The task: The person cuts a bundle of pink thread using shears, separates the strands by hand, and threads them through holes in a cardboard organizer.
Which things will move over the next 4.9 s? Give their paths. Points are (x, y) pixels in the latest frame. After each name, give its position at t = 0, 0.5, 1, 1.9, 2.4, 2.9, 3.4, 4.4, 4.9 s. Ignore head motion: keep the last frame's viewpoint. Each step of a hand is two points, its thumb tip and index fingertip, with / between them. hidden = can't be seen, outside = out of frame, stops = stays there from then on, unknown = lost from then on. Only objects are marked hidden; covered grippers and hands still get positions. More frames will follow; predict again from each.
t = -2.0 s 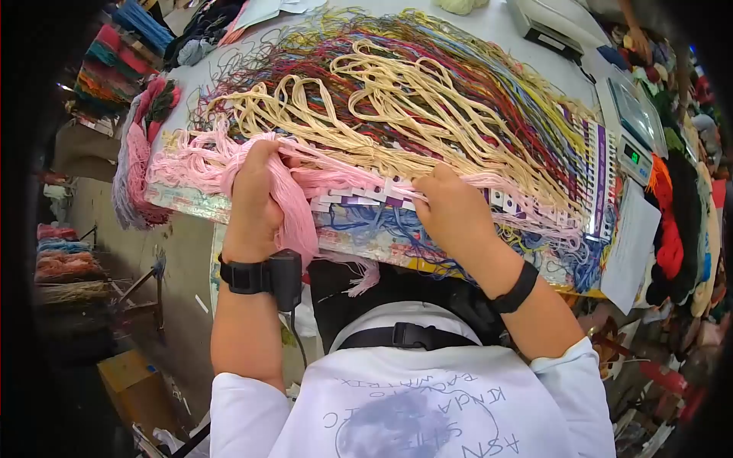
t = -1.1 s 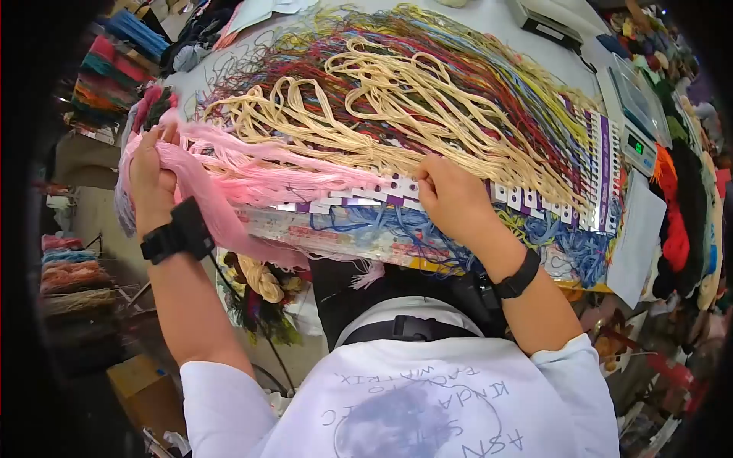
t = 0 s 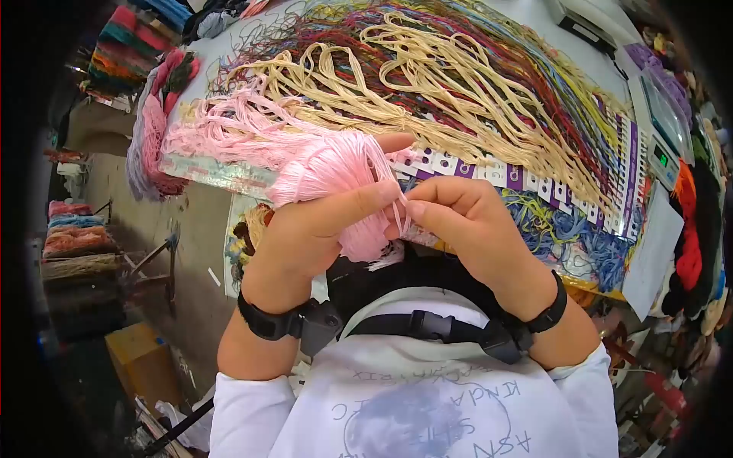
large pink thread bundle: (338, 172) (335, 177) (337, 176) (328, 179) (332, 180) (319, 178) (319, 178) (219, 215) (305, 158)
thin group of pink strands: hidden hidden hidden (397, 201) (402, 194) (396, 187) (392, 182) (685, 251) (574, 163)
left hand: (392, 184)/(401, 141) (380, 193)/(398, 151) (386, 195)/(403, 155) (378, 193)/(398, 155) (359, 178)/(396, 151) (341, 178)/(383, 148) (339, 175)/(381, 143) (107, 205)/(110, 185) (427, 157)/(437, 163)
right hand: (408, 208)/(394, 212) (409, 219)/(398, 227) (408, 219)/(401, 224) (410, 211)/(402, 219) (386, 225)/(384, 217) (404, 209)/(403, 211) (401, 197)/(390, 206) (722, 301)/(725, 288) (466, 160)/(470, 164)

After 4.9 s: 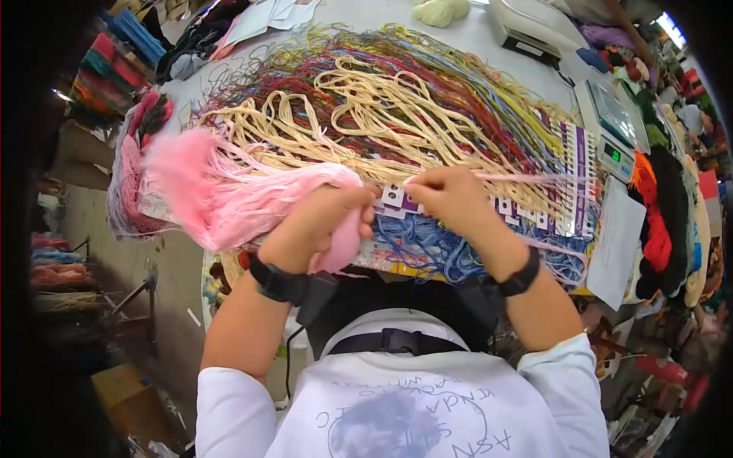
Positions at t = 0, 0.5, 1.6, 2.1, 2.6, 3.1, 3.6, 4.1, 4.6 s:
large pink thread bundle: (269, 200) (277, 196) (234, 182) (239, 181) (273, 189) (244, 183) (272, 190) (209, 164) (224, 148)
thin group of pink strands: (510, 177) (490, 180) (371, 187) (365, 178) (402, 187) (360, 178) (387, 189) (298, 163) (293, 173)
left hand: (372, 191)/(383, 196) (381, 197)/(383, 214) (296, 147)/(312, 139) (297, 157)/(320, 150) (385, 187)/(398, 165) (293, 147)/(318, 127) (379, 181)/(383, 175) (186, 104)/(201, 105) (269, 130)/(276, 127)
right hand: (408, 191)/(414, 193) (404, 202)/(404, 193) (414, 206)/(412, 192) (414, 203)/(415, 193) (416, 192)/(415, 163) (403, 215)/(413, 209) (406, 187)/(412, 184) (417, 200)/(419, 190) (430, 200)/(441, 161)

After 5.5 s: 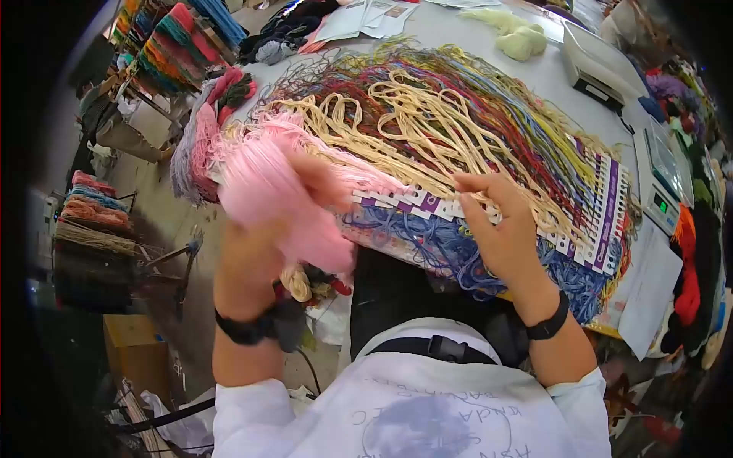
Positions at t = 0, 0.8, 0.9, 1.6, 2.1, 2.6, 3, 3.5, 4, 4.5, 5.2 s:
large pink thread bundle: (275, 192) (370, 204) (372, 206) (373, 204) (367, 204) (366, 202) (362, 202) stops
left hand: (294, 208)/(319, 158) (372, 211)/(421, 199) (388, 234)/(429, 222) (402, 222)/(439, 204) (415, 230)/(421, 206) (413, 226)/(421, 207) (397, 214)/(422, 202) (394, 221)/(415, 199) (413, 233)/(405, 187) (411, 235)/(409, 192) (415, 236)/(414, 191)
right hand: (468, 201)/(465, 181) (448, 197)/(423, 219) (444, 195)/(419, 222) (427, 243)/(425, 244) (429, 249)/(421, 254) (426, 248)/(428, 250) (425, 245)/(426, 238) (422, 255)/(425, 255) (425, 252)/(426, 251) stops

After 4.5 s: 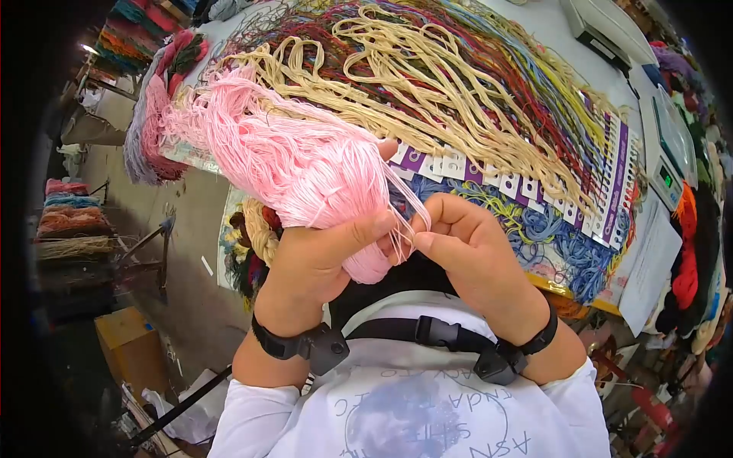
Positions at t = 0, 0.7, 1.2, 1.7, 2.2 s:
large pink thread bundle: (312, 172) (314, 170) (277, 173) (256, 185) (277, 181)
left hand: (392, 220)/(386, 151) (398, 219)/(392, 150) (396, 231)/(401, 166) (362, 240)/(379, 187) (389, 247)/(402, 182)
right hand: (415, 235)/(415, 235) (411, 237)/(414, 229) (419, 238)/(421, 230) (393, 248)/(397, 238) (410, 253)/(412, 242)

